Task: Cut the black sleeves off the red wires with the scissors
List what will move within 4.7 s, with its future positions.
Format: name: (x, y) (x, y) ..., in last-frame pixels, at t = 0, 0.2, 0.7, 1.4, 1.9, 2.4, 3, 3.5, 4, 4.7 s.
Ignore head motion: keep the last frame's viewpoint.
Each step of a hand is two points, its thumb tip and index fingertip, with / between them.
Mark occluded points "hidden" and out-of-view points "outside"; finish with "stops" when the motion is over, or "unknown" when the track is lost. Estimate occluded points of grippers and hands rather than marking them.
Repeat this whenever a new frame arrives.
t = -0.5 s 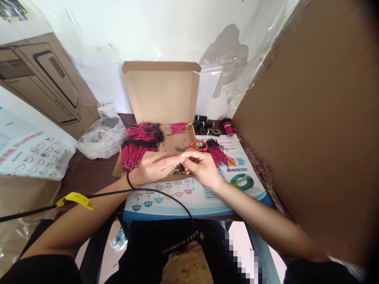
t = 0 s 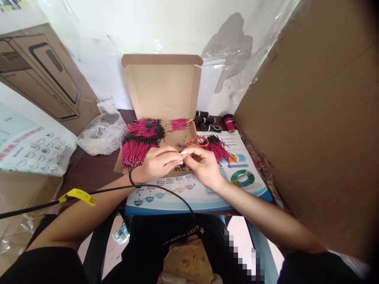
orange-handled scissors: (196, 142) (196, 142) (196, 142) (196, 142) (196, 142) (191, 148) (188, 153) (188, 152) (187, 152) (187, 149)
red wire: (182, 156) (182, 159) (185, 164) (176, 128) (182, 121) hidden hidden hidden hidden hidden
left hand: (183, 158)/(181, 160) (183, 160)/(182, 163) (184, 177)/(183, 177) (168, 132)/(175, 130) (184, 114)/(187, 115) (181, 113)/(185, 113) (156, 133)/(157, 138) (162, 141)/(157, 142) (158, 142)/(156, 143) (166, 133)/(163, 135)
right hand: (182, 155)/(181, 157) (182, 156)/(181, 159) (206, 135)/(205, 136) (186, 157)/(181, 156) (178, 162)/(178, 166) (189, 151)/(185, 138) (195, 153)/(190, 149) (194, 152)/(187, 148) (192, 152)/(187, 149) (192, 150)/(187, 139)

